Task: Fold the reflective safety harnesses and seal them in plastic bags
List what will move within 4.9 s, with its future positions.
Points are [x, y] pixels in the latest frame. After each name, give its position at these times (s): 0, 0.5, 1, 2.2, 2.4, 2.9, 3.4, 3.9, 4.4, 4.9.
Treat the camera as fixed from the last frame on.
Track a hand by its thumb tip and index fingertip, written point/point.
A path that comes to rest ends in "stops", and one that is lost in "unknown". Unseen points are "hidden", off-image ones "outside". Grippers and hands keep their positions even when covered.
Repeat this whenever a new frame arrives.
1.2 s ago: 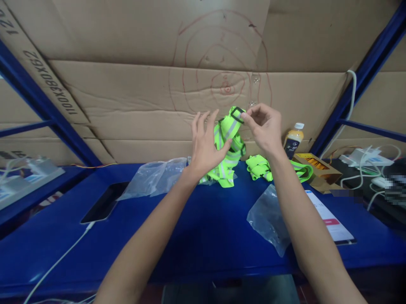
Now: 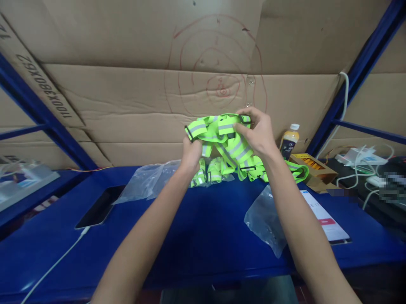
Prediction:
neon green reflective safety harness: [223, 140] [229, 138] [210, 139] [228, 152] [233, 155] [235, 130] [231, 134] [232, 133] [250, 129] [267, 117]
left hand: [207, 135]/[203, 130] [228, 129]/[227, 129] [207, 120]/[208, 122] [214, 134]/[216, 127] [206, 140]/[213, 127] [231, 143]/[223, 127] [213, 136]/[197, 110] [202, 146]/[204, 140] [228, 143]/[223, 136] [227, 160]/[228, 149]
right hand: [236, 126]/[237, 117] [226, 122]/[232, 112] [226, 137]/[231, 117] [232, 130]/[241, 132] [237, 120]/[243, 121] [246, 96]/[253, 100] [252, 108]/[248, 102] [273, 97]/[271, 92] [274, 93]/[270, 88] [344, 75]/[327, 77]

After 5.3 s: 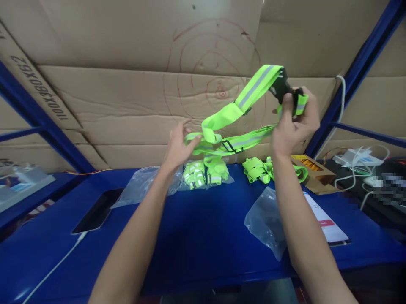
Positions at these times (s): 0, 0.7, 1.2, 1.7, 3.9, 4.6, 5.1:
neon green reflective safety harness: [244, 118] [262, 120] [246, 139] [233, 156] [211, 158] [224, 147] [218, 183]
left hand: [198, 132]/[194, 125] [205, 149]/[212, 145] [218, 158]/[223, 143] [223, 129]/[224, 112] [68, 126]/[84, 143] [54, 127]/[79, 144] [166, 111]/[165, 121]
right hand: [292, 94]/[288, 89] [327, 86]/[326, 82] [270, 101]/[267, 95] [233, 129]/[222, 126] [307, 114]/[313, 116] unknown

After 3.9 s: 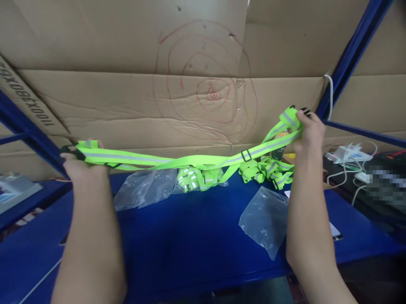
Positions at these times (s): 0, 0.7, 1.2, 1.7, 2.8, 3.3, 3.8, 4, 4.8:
neon green reflective safety harness: [203, 160] [218, 148] [210, 186] [207, 180] [214, 184] [211, 173] [211, 171] [212, 167] [207, 167]
left hand: [51, 132]/[70, 149] [35, 134]/[64, 151] [154, 114]/[155, 124] [199, 136]/[196, 130] [214, 145]/[215, 147] [208, 135]/[203, 128] [195, 121]/[204, 141] [204, 136]/[200, 137] [196, 133]/[197, 146]

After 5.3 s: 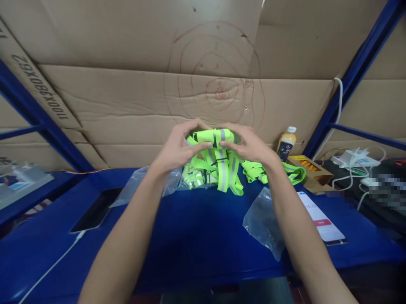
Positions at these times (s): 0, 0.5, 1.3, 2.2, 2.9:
neon green reflective safety harness: [217, 156] [222, 155] [220, 147] [222, 145] [208, 132]
left hand: [217, 145]/[212, 136] [211, 123]/[213, 136] [217, 143]/[218, 143] [226, 153]/[223, 142] [215, 142]/[208, 122]
right hand: [218, 143]/[215, 133] [229, 139]/[216, 136] [227, 143]/[228, 146] [229, 151]/[236, 152] [208, 142]/[212, 115]

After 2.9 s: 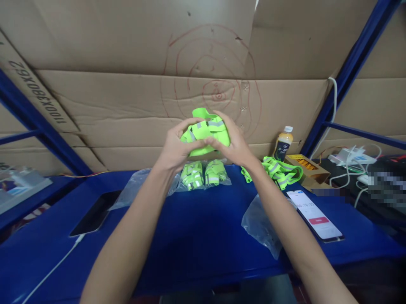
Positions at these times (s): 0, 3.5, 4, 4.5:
neon green reflective safety harness: [206, 133] [213, 146] [268, 116] [247, 123]
clear plastic zip bag: [174, 182] [174, 182] [174, 182] [174, 169]
left hand: [212, 143]/[205, 124] [206, 137]/[208, 122] [185, 164]/[170, 165] [179, 162]/[173, 158]

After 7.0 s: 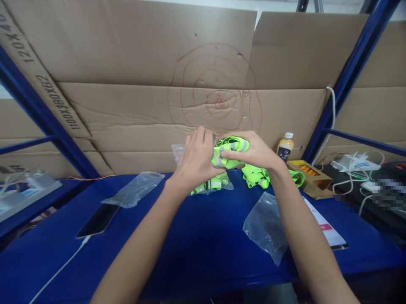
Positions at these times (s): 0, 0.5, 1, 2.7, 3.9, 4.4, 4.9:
neon green reflective safety harness: [228, 152] [222, 147] [228, 146] [219, 156] [216, 161] [218, 166] [220, 172]
clear plastic zip bag: [192, 155] [183, 146] [197, 148] [193, 166] [194, 167] [199, 166] [215, 169]
left hand: [222, 165]/[217, 140] [222, 155]/[212, 129] [230, 165]/[225, 135] [226, 174]/[216, 133] [226, 165]/[219, 150] [224, 162]/[214, 146] [220, 142]/[221, 147]
right hand: [219, 156]/[217, 146] [212, 149]/[217, 141] [217, 146]/[223, 144] [210, 157]/[218, 149] [217, 160]/[215, 161] [208, 168]/[216, 169] [219, 142]/[225, 143]

